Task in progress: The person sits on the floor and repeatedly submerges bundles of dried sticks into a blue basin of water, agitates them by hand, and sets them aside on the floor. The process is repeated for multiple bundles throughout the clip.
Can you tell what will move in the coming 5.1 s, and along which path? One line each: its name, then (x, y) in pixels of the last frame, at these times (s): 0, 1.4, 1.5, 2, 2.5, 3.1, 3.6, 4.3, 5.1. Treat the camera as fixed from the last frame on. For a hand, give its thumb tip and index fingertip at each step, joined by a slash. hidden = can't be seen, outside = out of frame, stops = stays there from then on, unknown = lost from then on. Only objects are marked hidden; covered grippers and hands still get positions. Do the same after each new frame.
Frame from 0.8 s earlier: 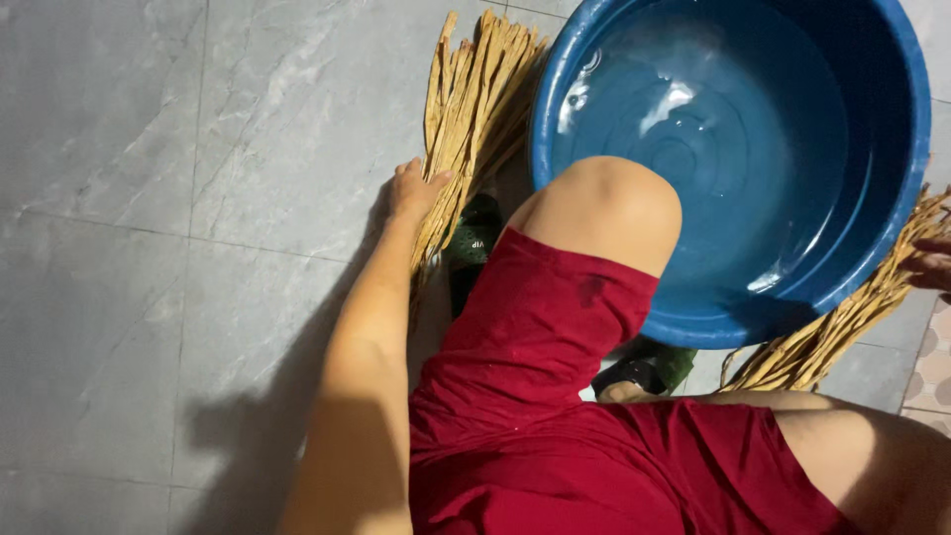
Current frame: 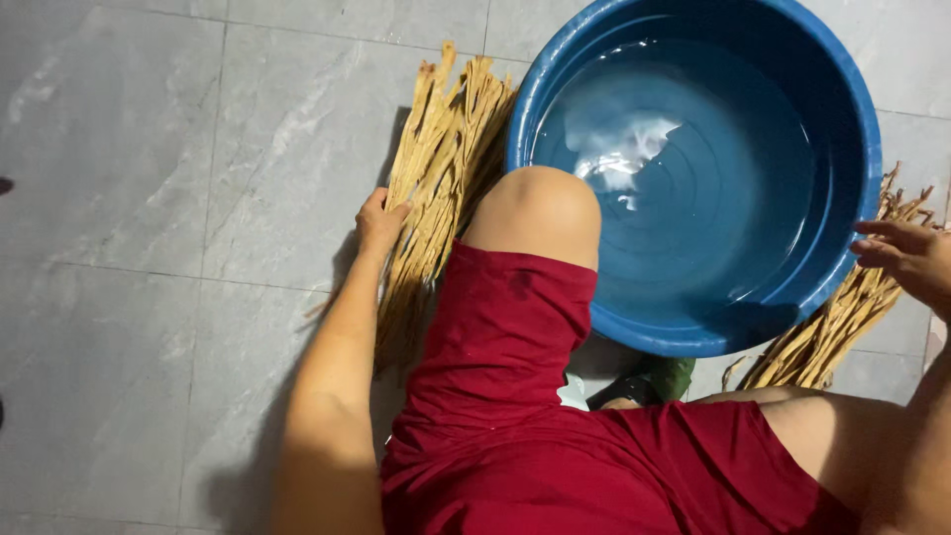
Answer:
small bundle of dried sticks: (406, 186) (652, 152) (651, 148) (620, 136) (637, 134) (630, 124) (633, 138) (640, 166) (623, 131)
left hand: (409, 201)/(396, 194) (677, 128)/(681, 106) (661, 138)/(642, 131) (589, 211)/(578, 208) (601, 199)/(608, 213) (604, 190)/(616, 201) (616, 202)/(620, 216) (601, 262)/(596, 262) (607, 192)/(628, 207)
right hand: (857, 242)/(860, 224) (782, 240)/(787, 225) (753, 230)/(760, 219) (571, 227)/(573, 222) (586, 220)/(592, 209) (602, 222)/(602, 208) (610, 230)/(604, 220) (628, 238)/(617, 243) (613, 197)/(623, 190)

